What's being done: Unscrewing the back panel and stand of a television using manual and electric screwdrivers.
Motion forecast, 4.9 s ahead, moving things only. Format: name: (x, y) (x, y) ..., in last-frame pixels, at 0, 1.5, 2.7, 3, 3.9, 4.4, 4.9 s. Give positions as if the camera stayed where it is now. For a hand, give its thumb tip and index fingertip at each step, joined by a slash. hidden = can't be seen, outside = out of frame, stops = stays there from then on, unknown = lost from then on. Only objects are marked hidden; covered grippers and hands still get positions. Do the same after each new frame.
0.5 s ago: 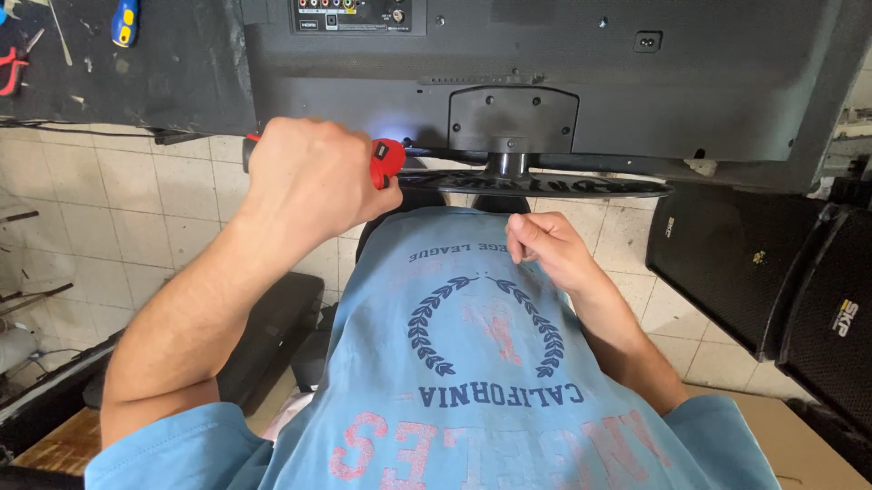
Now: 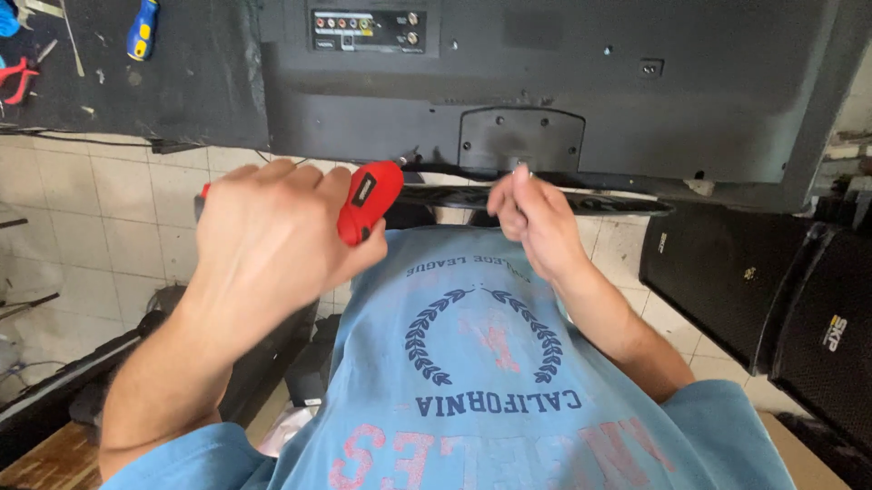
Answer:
red electric screwdriver: (368, 200) (150, 35) outside outside outside outside outside
black television with stand: (545, 82) (545, 82) (545, 82) (545, 82) (545, 82) (545, 82) (555, 49)
left hand: (361, 213)/(322, 219) (182, 68)/(117, 15) (125, 12)/outside (131, 16)/outside (125, 12)/outside (132, 19)/outside (257, 82)/(256, 69)
right hand: (521, 172)/(490, 209) (190, 25)/(212, 37) (170, 44)/(178, 47) (174, 61)/(173, 44) unknown

